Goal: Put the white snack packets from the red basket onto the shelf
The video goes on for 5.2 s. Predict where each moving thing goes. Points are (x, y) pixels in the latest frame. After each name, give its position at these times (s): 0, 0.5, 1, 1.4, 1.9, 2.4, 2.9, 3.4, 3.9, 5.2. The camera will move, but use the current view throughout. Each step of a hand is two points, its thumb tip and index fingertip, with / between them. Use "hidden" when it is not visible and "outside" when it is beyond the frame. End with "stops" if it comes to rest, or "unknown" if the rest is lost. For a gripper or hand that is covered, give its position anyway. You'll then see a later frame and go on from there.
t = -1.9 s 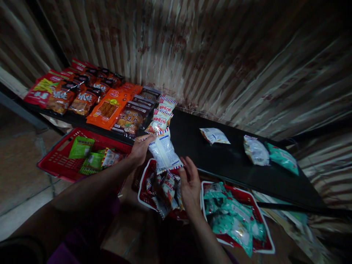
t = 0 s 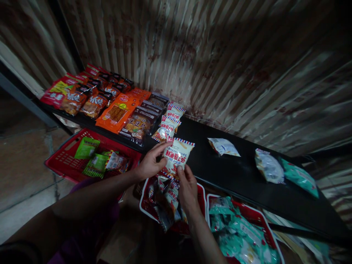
white snack packet with striped edges: (176, 158) (172, 140) (168, 139) (168, 138) (169, 139) (169, 137) (169, 137) (168, 137) (168, 136) (170, 139)
left hand: (185, 161)/(189, 146) (179, 150)/(182, 136) (174, 148)/(177, 135) (175, 146)/(177, 134) stops
right hand: (196, 169)/(195, 161) (188, 151)/(192, 145) (182, 150)/(190, 145) (182, 150)/(191, 142) (182, 149)/(192, 141) (183, 148)/(193, 140) (182, 147)/(192, 139) (182, 147)/(192, 139) (185, 147)/(195, 140) (203, 125)/(198, 124)

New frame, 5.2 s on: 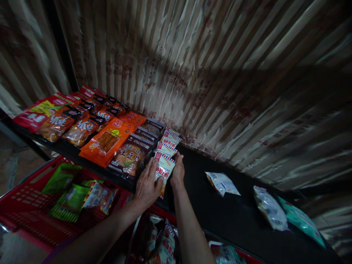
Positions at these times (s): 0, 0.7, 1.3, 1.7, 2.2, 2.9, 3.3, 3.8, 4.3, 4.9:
white snack packet with striped edges: (163, 172) (163, 171) (162, 168) (160, 167) (160, 165) (148, 150) stops
white snack packet with striped edges: hidden hidden hidden hidden hidden hidden hidden hidden (164, 229) outside
left hand: (177, 179)/(174, 162) (176, 178)/(173, 160) (175, 179)/(171, 162) (175, 179)/(171, 162) (175, 179)/(171, 162) (188, 232)/(199, 228) (176, 256)/(182, 239) (180, 263)/(184, 251) (187, 260)/(184, 240) outside
right hand: (199, 157)/(193, 153) (200, 160)/(194, 155) (189, 170)/(192, 165) (185, 168)/(186, 163) (185, 168)/(185, 163) (196, 248)/(197, 227) (191, 258)/(195, 239) outside/(188, 243) outside/(191, 243) outside

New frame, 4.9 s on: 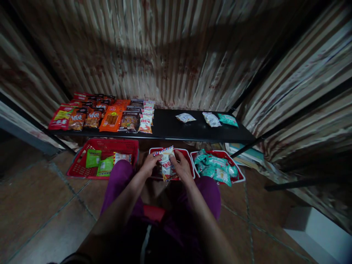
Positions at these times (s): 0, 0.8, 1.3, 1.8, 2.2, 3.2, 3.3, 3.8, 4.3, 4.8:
white snack packet with striped edges: (166, 163) (164, 174) (160, 182) (160, 181) (161, 180) (167, 172) (166, 173) (151, 159) (154, 158) (150, 164)
left hand: (180, 158)/(180, 157) (183, 170)/(183, 165) (181, 180)/(181, 170) (181, 179)/(181, 172) (179, 173)/(178, 174) (183, 181)/(182, 174) (182, 179)/(182, 174) (167, 162)/(167, 161) (169, 161)/(168, 160) (161, 151)/(156, 147)
right hand: (188, 158)/(190, 153) (190, 169)/(189, 164) (192, 168)/(192, 169) (193, 167)/(194, 167) (193, 165)/(193, 166) (195, 156)/(196, 159) (195, 156)/(195, 159) (181, 176)/(181, 170) (183, 173)/(184, 167) (182, 177)/(181, 170)

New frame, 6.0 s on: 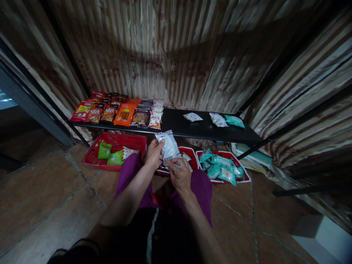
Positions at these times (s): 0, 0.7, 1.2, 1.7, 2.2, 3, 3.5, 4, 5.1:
white snack packet with striped edges: (168, 147) (167, 150) (172, 154) (172, 154) (170, 154) (176, 158) (182, 152) (183, 154) (202, 140)
left hand: (183, 142)/(180, 142) (179, 143)/(178, 143) (183, 144)/(181, 142) (181, 145)/(180, 146) (178, 144)/(179, 145) (183, 147)/(185, 152) (191, 160)/(190, 158) (193, 161)/(191, 161) (207, 147)/(206, 149)
right hand: (188, 167)/(181, 162) (197, 161)/(196, 158) (200, 163)/(199, 160) (202, 163)/(202, 158) (190, 167)/(193, 154) (189, 169)/(196, 158) (200, 161)/(203, 155) (202, 160)/(202, 156) unknown

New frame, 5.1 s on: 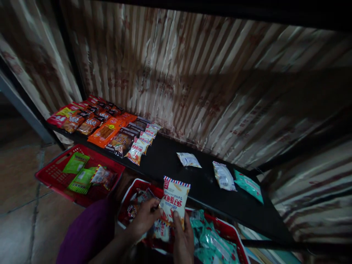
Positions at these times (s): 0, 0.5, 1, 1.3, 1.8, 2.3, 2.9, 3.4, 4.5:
white snack packet with striped edges: (174, 200) (168, 202) (172, 170) (173, 150) (171, 139) (170, 138) (169, 138) (167, 136) (167, 136)
white snack packet with striped edges: (189, 160) (189, 160) (189, 160) (189, 160) (189, 160) (189, 160) (189, 160) (191, 160) (157, 183)
left hand: (180, 212)/(180, 212) (175, 226)/(176, 221) (176, 177)/(177, 174) (178, 155)/(180, 151) (179, 144)/(179, 141) (180, 144)/(179, 141) (179, 147)/(179, 142) (190, 160)/(192, 159) (182, 177)/(181, 181)

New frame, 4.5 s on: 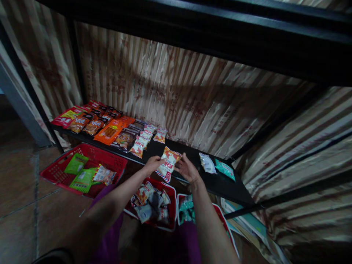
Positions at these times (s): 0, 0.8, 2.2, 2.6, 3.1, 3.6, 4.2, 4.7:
white snack packet with striped edges: (168, 164) (182, 154) (178, 156) (181, 158) (183, 158) (179, 153) stops
left hand: (183, 163)/(181, 167) (186, 159)/(178, 153) (184, 158)/(185, 155) (187, 160)/(188, 157) (188, 161)/(188, 158) (185, 158)/(185, 157) stops
right hand: (199, 156)/(192, 158) (196, 161)/(196, 162) (195, 162)/(194, 161) (195, 159)/(194, 160) (197, 158)/(196, 161) (195, 160)/(194, 160) (189, 166)/(189, 164) (189, 165)/(190, 164)

